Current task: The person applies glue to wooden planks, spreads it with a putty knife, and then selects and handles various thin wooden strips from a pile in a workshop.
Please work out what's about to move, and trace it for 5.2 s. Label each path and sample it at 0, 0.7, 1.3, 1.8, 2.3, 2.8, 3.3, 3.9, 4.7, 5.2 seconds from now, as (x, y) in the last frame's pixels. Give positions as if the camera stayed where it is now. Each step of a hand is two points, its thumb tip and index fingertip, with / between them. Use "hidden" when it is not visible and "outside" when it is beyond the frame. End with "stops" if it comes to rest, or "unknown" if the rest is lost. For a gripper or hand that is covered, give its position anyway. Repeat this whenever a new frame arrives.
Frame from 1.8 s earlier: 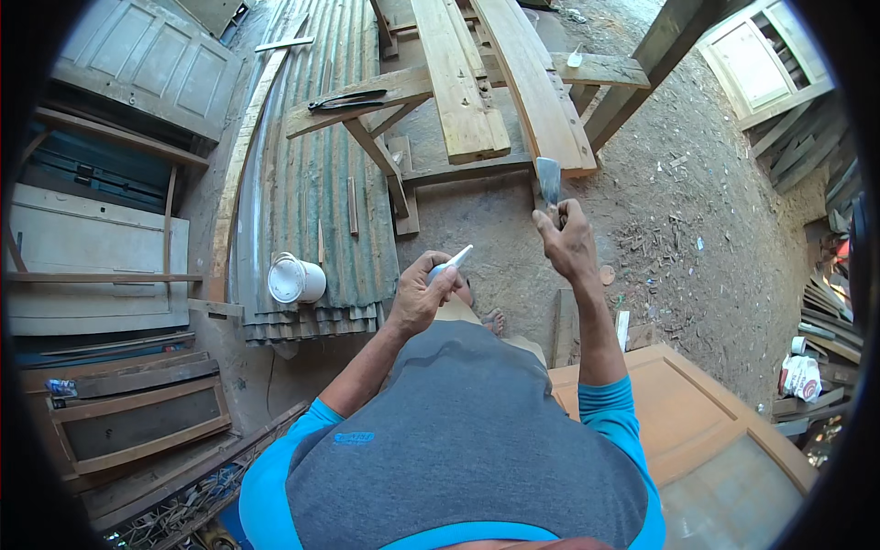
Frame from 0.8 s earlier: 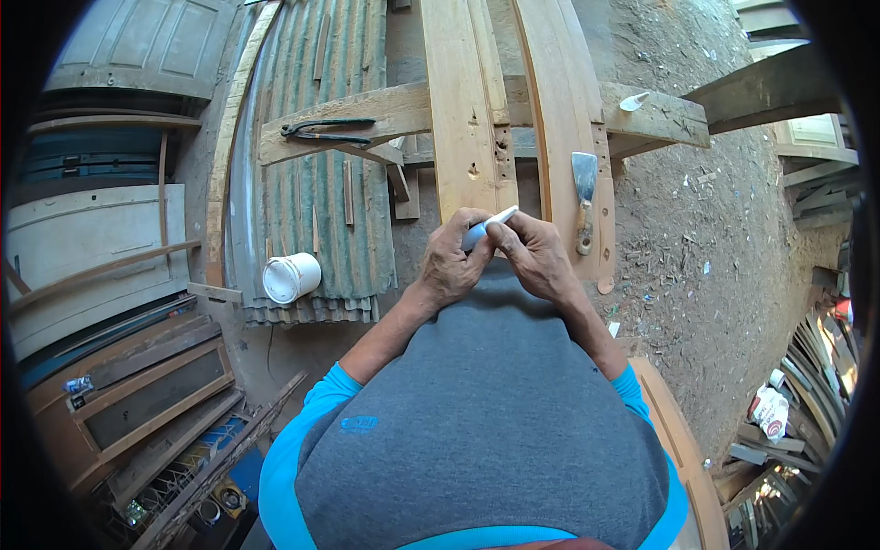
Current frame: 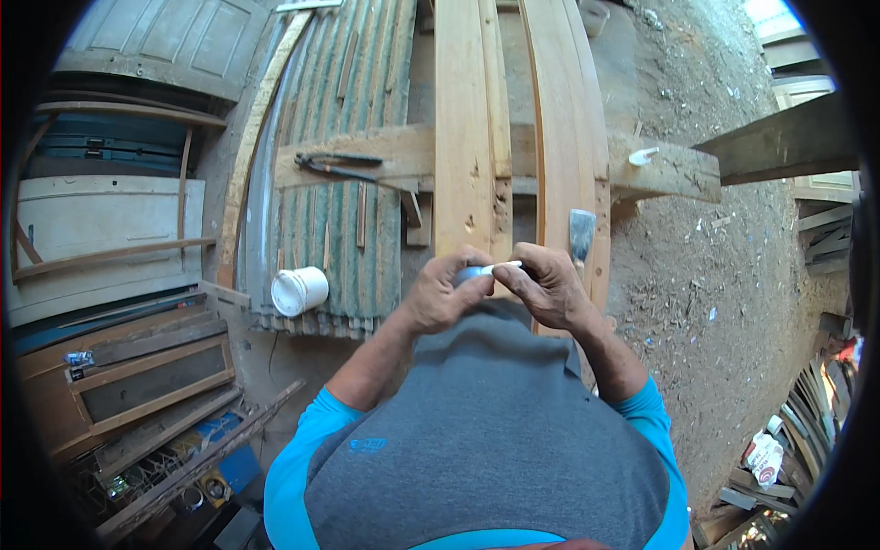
putty knife with wooden handle: (580, 247) (580, 247) (580, 247) (580, 247) (580, 247) (580, 247) (580, 247) (580, 247) (550, 229) (495, 247)
small white glue bottle: (473, 274) (415, 245) (443, 242) (430, 250) (405, 228) (376, 224) (391, 215) (413, 213) (433, 230) (445, 231)
white pointed glue cap: (509, 265) (414, 244) (457, 230) (520, 169) (562, 130) (514, 130) (514, 136) (514, 143) hidden hidden
left hand: (489, 283)/(493, 275) (420, 264)/(437, 261) (454, 257)/(459, 238) (430, 255)/(443, 257) (409, 234)/(421, 227) (379, 228)/(389, 219) (393, 216)/(404, 210) (414, 215)/(426, 211) (443, 228)/(440, 235) (446, 228)/(440, 248)
right hand: (496, 274)/(508, 281) (422, 257)/(451, 266) (452, 224)/(458, 251) (514, 188)/(531, 210) (564, 131)/(571, 128) (530, 134)/(538, 134) (532, 146)/(539, 142) (604, 252)/(587, 222) (531, 237)/(533, 230) (480, 227)/(485, 227)

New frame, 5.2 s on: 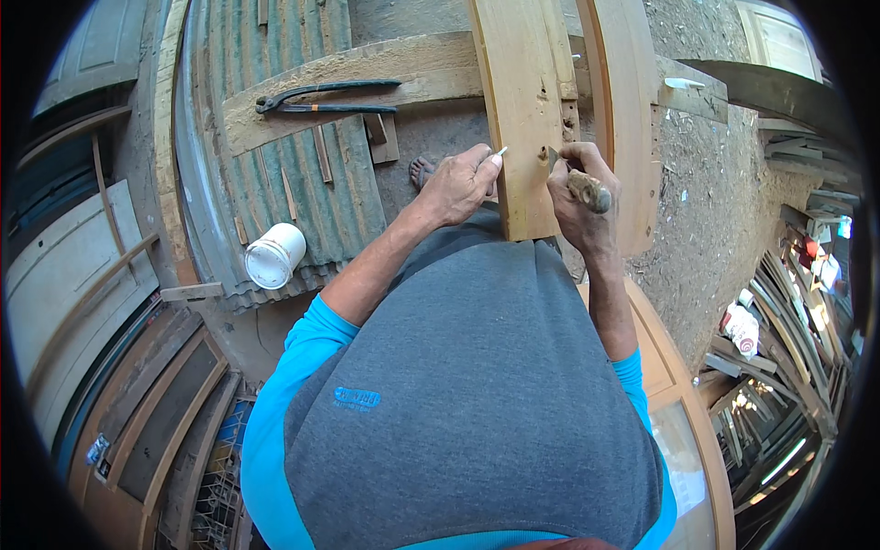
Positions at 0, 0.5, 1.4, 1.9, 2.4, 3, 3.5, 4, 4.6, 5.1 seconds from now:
putty knife with wooden handle: (577, 183) (535, 203) (519, 209) (528, 203) (518, 206) (546, 165) (532, 198) (539, 205) (542, 195) (623, 172)
left hand: (498, 157)/(486, 180) (500, 158)/(493, 181) (501, 161)/(491, 183) (499, 163)/(488, 187) (502, 169)/(495, 184) (505, 172)/(491, 187) (503, 168)/(495, 187) (507, 173)/(497, 188) (508, 173)/(502, 186) (474, 157)/(480, 191)
right hand: (559, 161)/(567, 161) (516, 175)/(524, 173) (503, 177)/(514, 186) (509, 172)/(516, 176) (507, 172)/(509, 172) (515, 159)/(519, 165) (511, 170)/(521, 183) (516, 174)/(524, 192) (517, 169)/(530, 190) (588, 153)/(589, 172)

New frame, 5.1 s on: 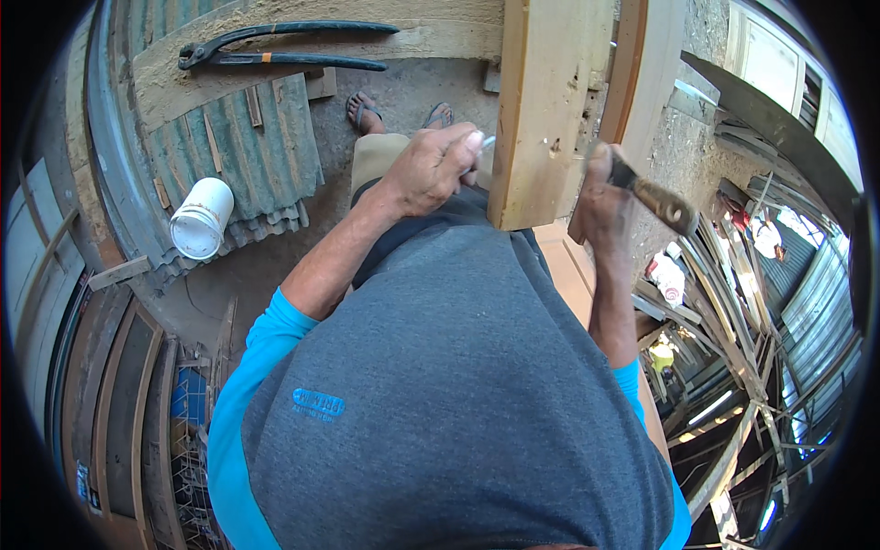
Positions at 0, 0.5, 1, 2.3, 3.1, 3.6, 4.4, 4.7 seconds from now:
putty knife with wooden handle: (641, 187) (633, 118) (639, 143) (639, 143) (631, 110) (615, 191) (560, 229) (556, 227)
small white glue bottle: (484, 146) (464, 177) (539, 218) (512, 267) (442, 215) (438, 194) stops
left hand: (475, 135)/(470, 169) (466, 155)/(467, 177) (544, 207)/(543, 198) (542, 278)/(536, 262) (473, 209)/(468, 197) (469, 196)/(464, 188) (470, 198)/(463, 191) unknown
right hand: (599, 148)/(590, 162) (631, 151)/(641, 152) (640, 208)/(638, 193) (567, 268)/(571, 243) (626, 132)/(638, 122) (591, 196)/(599, 186) (530, 224)/(535, 216) (526, 223)/(533, 221)

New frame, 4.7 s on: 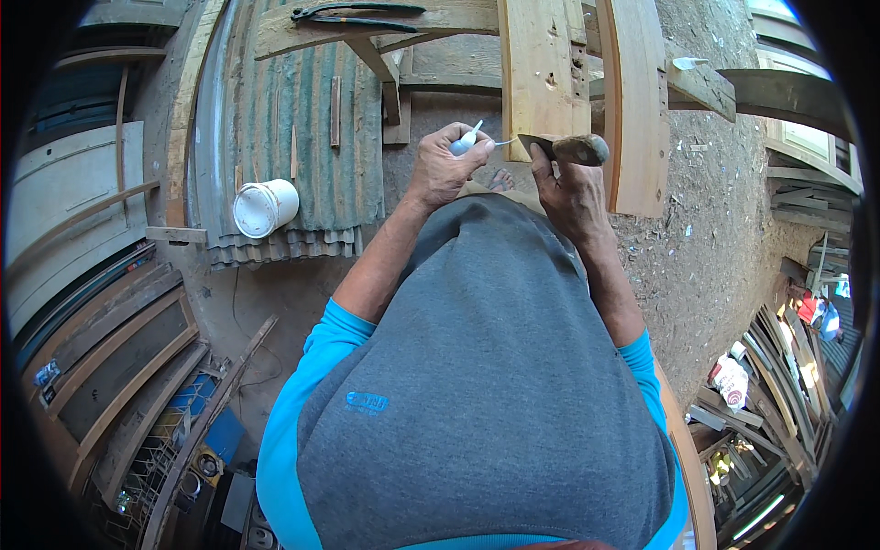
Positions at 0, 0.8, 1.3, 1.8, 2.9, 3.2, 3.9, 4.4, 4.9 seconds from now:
putty knife with wooden handle: (564, 147) (561, 146) (557, 145) (551, 139) (649, 126) stops
small white glue bottle: (464, 142) (466, 141) (465, 143) (461, 138) (479, 126) (493, 130) (519, 160) (517, 170) (521, 177)
thin translucent nozzle tip: (503, 141) (504, 142) (504, 143) (498, 137) (522, 121) (532, 123) (558, 139) (556, 147) (553, 162)
right hand: (537, 152)/(543, 148) (534, 153)/(541, 147) (532, 153)/(542, 151) (534, 151)/(539, 148) (528, 144)/(524, 128) (542, 137)/(537, 126) (582, 134)/(571, 126) (576, 144)/(565, 135) (569, 156)/(561, 150)

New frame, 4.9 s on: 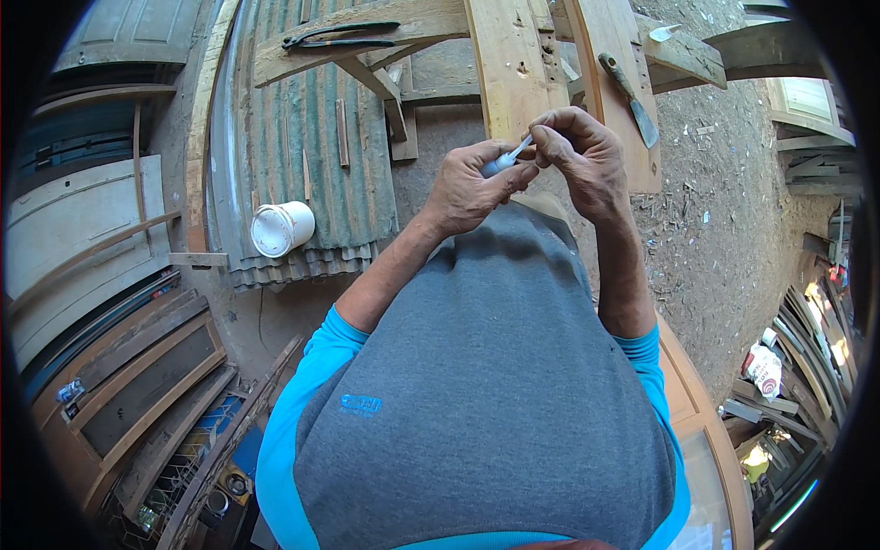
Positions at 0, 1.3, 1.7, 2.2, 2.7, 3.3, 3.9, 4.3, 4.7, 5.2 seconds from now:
putty knife with wooden handle: (630, 99) (630, 99) (630, 99) (630, 99) (630, 99) (625, 112) (617, 59) outside (423, 2) (407, 16)
small white glue bottle: (500, 162) (520, 164) (526, 167) (609, 179) (715, 199) (714, 161) (688, 112) (698, 58) (686, 53) (683, 53)
thin translucent nozzle tip: (527, 142) (547, 145) (597, 153) (646, 163) (753, 198) (750, 160) (713, 94) (717, 49) (702, 47) (699, 46)
left hand: (535, 173)/(528, 155) (511, 137)/(516, 150) (517, 138)/(521, 153) (605, 152)/(604, 156) (702, 179)/(690, 162) (601, 81)/(618, 49) (583, 75)/(588, 54) (430, 12)/(413, 10) (433, 28)/(410, 26) (419, 38)/(398, 41)
right hand: (540, 132)/(533, 129) (535, 150)/(534, 160) (551, 146)/(543, 157) (617, 175)/(615, 169) (702, 201)/(702, 189) (707, 163)/(709, 156) (679, 115)/(686, 98) (694, 60)/(700, 59) (676, 50)/(683, 44) (671, 53)/(679, 45)

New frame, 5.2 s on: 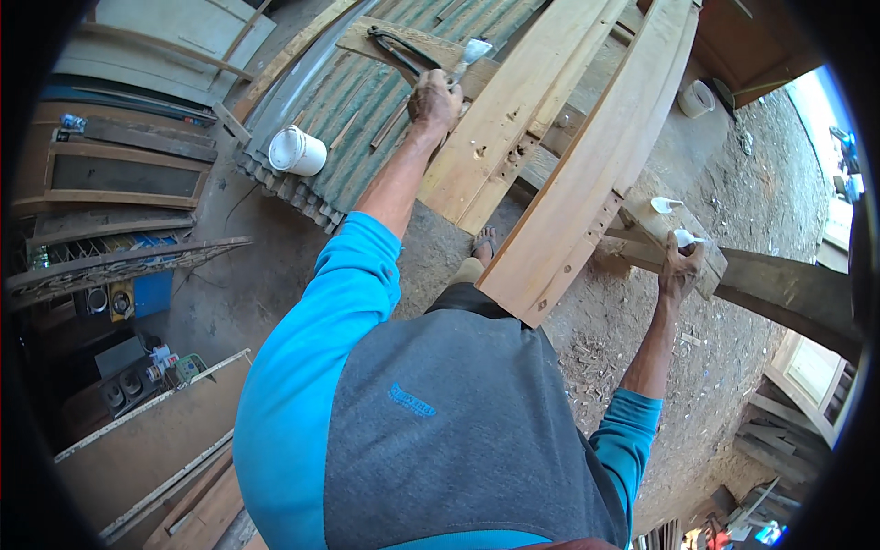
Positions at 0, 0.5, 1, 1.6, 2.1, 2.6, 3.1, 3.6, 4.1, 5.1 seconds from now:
long pale yellow wooden plank: (520, 107) (520, 107) (520, 107) (520, 107) (520, 107) (520, 107) (520, 107) (547, 85) (534, 132) (559, 95)
long reddish wooden plank: (605, 158) (605, 158) (592, 192) (584, 196) (591, 187) (626, 120) (641, 96) (613, 141) (591, 180) (612, 147)
left hand: (460, 87)/(445, 79) (455, 95)/(433, 76) (560, 132)/(569, 117) (567, 119)/(567, 120) (491, 59)/(485, 54) (446, 62)/(445, 55) (469, 127)/(448, 109) (488, 152)/(471, 121) (480, 183)/(467, 150) (467, 173)/(462, 155)
right hand: (674, 234)/(691, 235) (656, 276)/(673, 276) (590, 268)/(567, 267) (599, 259)/(569, 260) (595, 254)/(569, 242) (593, 251)/(579, 236) (580, 248)/(602, 235) (579, 242)/(602, 228) (578, 241)/(602, 227) (553, 363)/(546, 365)

